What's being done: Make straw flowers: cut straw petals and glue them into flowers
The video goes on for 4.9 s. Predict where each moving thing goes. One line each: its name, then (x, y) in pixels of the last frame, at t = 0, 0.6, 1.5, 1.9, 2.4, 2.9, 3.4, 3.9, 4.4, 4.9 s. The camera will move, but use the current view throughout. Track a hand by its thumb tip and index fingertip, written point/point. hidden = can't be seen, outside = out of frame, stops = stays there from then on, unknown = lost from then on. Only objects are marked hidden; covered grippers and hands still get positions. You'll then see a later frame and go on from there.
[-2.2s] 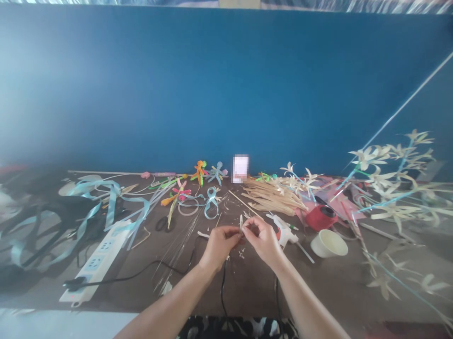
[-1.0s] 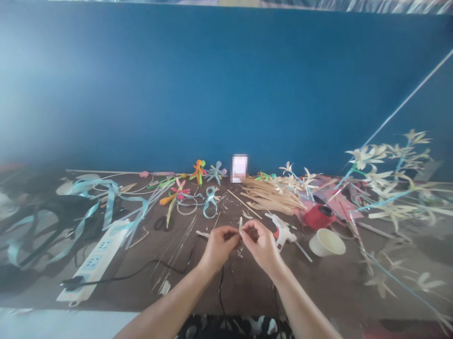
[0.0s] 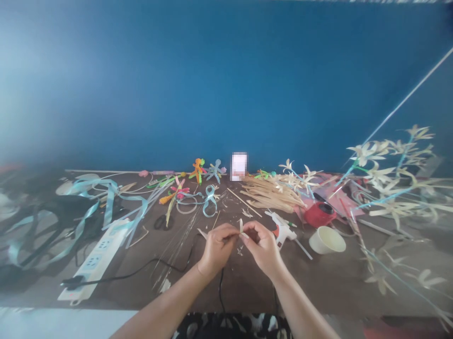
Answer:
small straw flower: (241, 227) (243, 228) (244, 232) (243, 232) (231, 219) (231, 218) (252, 204) (295, 203) (254, 211) (241, 217)
curved straw strip: (204, 234) (203, 236) (203, 237) (226, 267) (229, 261) (228, 256) (231, 234) (188, 206) (186, 212) (186, 212)
left hand: (238, 236)/(244, 237) (239, 237)/(244, 235) (239, 241)/(243, 242) (240, 240)/(241, 245) (231, 226)/(233, 224) (226, 225)/(228, 219) (231, 239)/(232, 224) (207, 200)/(208, 197) (223, 203)/(225, 199) (242, 223)/(242, 223)
right hand: (244, 237)/(243, 235) (245, 236)/(246, 237) (244, 239)/(247, 241) (244, 240)/(244, 235) (236, 232)/(233, 232) (240, 224)/(238, 228) (255, 215)/(252, 215) (292, 213)/(289, 215) (259, 222)/(255, 224) (247, 228)/(247, 234)

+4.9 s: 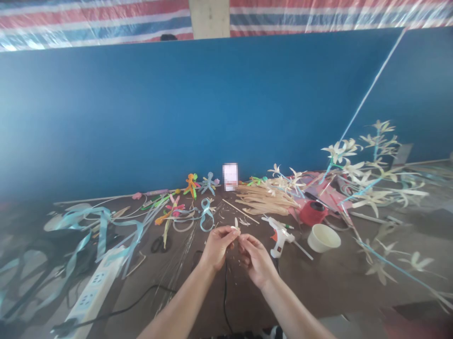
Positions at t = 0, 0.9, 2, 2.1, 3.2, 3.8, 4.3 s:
small straw flower: (236, 227) (216, 230) (227, 231) (229, 233) (230, 235) stops
small straw petal: (245, 222) (245, 223) (236, 237) (237, 238) (233, 235) stops
left hand: (238, 233)/(238, 234) (218, 238)/(220, 240) (229, 237)/(230, 240) (230, 240)/(231, 242) (231, 243)/(232, 243) stops
right hand: (243, 238)/(244, 244) (254, 230)/(252, 228) (245, 237)/(244, 241) (245, 237)/(245, 242) (237, 237)/(236, 241) (235, 238)/(235, 242) (237, 235)/(237, 238)

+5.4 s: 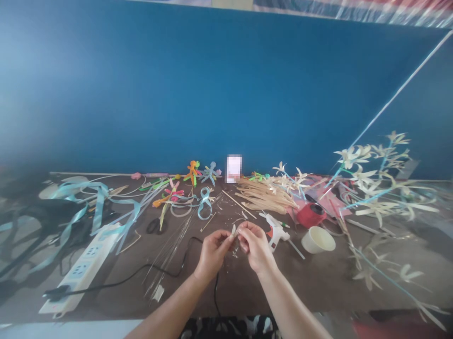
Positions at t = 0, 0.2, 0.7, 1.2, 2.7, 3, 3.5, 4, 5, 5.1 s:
small straw flower: (234, 231) (233, 231) (234, 231) (226, 226) (224, 222) stops
white hot glue gun: (276, 230) (276, 230) (276, 230) (277, 229) (260, 238) stops
small straw petal: (236, 232) (235, 232) (236, 231) (228, 225) (226, 222) hidden hidden hidden hidden hidden
left hand: (232, 238)/(234, 239) (233, 239)/(234, 238) (234, 239)/(234, 239) (226, 234)/(226, 235) (224, 230)/(224, 232) stops
right hand: (240, 228)/(241, 234) (240, 228)/(241, 234) (240, 229)/(242, 235) (272, 239)/(280, 239) (261, 260)/(261, 256) (261, 260)/(259, 253) (262, 261)/(261, 254) stops

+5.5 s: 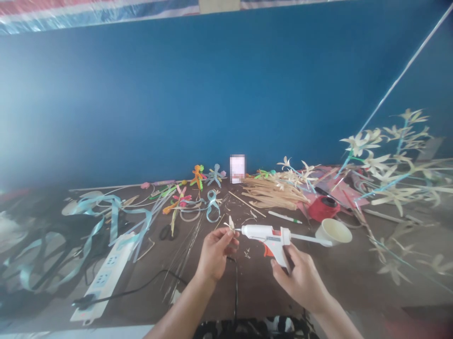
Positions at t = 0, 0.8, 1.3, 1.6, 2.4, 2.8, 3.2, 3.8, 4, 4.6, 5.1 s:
small straw flower: (231, 224) (230, 223) (232, 223) (228, 221) (238, 224) (242, 227) (243, 230) (244, 230) (244, 230) (247, 230) (251, 239)
white hot glue gun: (271, 238) (270, 239) (271, 236) (294, 232) stops
left hand: (232, 233)/(232, 235) (232, 230)/(231, 232) (232, 231)/(232, 232) (229, 230)/(229, 228) (238, 233)/(237, 232) (242, 234)/(242, 235) (242, 238)/(244, 239) (242, 236)/(243, 236) (242, 235)/(245, 237) (245, 237)/(246, 239) (248, 245)/(248, 246)
right hand: (277, 262)/(274, 253) (277, 262)/(273, 252) (276, 260)/(273, 250) (290, 252)/(287, 248) (293, 245)/(291, 241) (264, 237)/(260, 234) (252, 229)/(246, 226) (250, 234)/(249, 235) (249, 234)/(250, 234) (250, 236)/(252, 236) (253, 243)/(254, 240)

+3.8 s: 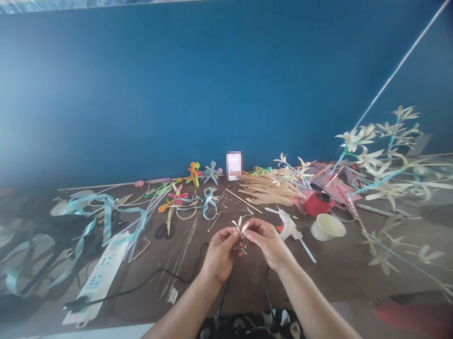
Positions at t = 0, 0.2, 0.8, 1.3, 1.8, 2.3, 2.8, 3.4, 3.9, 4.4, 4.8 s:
small straw flower: (241, 227) (241, 227) (244, 227) (248, 236) (243, 230) (238, 227) (241, 230) (238, 229) (238, 230) stops
left hand: (239, 233)/(240, 234) (239, 233)/(241, 234) (242, 234)/(243, 236) (245, 242)/(245, 243) (240, 237)/(240, 238) (237, 233)/(236, 233) (239, 237)/(239, 237) (237, 235)/(236, 236) (236, 236)/(236, 236) stops
right hand: (246, 231)/(246, 232) (246, 231)/(246, 231) (247, 233)/(249, 233) (250, 240)/(251, 237) (251, 233)/(247, 231) (245, 230)/(245, 231) (244, 234)/(246, 233) (245, 232)/(248, 232) (244, 234)/(243, 239) (245, 238)/(244, 242) (244, 242)/(242, 243)

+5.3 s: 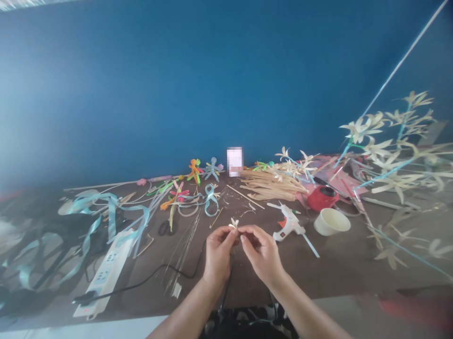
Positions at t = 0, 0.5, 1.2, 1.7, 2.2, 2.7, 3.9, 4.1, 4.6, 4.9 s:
small straw flower: (234, 225) (233, 225) (239, 226) (238, 228) (234, 230) (240, 231) (243, 245) (243, 249) (234, 231) (238, 231)
left hand: (237, 232)/(236, 231) (236, 233)/(235, 233) (234, 237)/(236, 227) (239, 236)/(244, 232) (238, 235)/(242, 234) (241, 236)/(245, 238) (240, 244)/(248, 241) (240, 247)/(248, 245) (232, 235)/(238, 234) (234, 237)/(239, 233)
right hand: (245, 238)/(242, 234) (241, 236)/(240, 237) (245, 233)/(245, 238) (243, 235)/(245, 242) (245, 235)/(244, 234) (246, 231)/(245, 236) (240, 231)/(245, 236) (239, 235)/(247, 238) (248, 221)/(247, 230) (241, 237)/(237, 246)

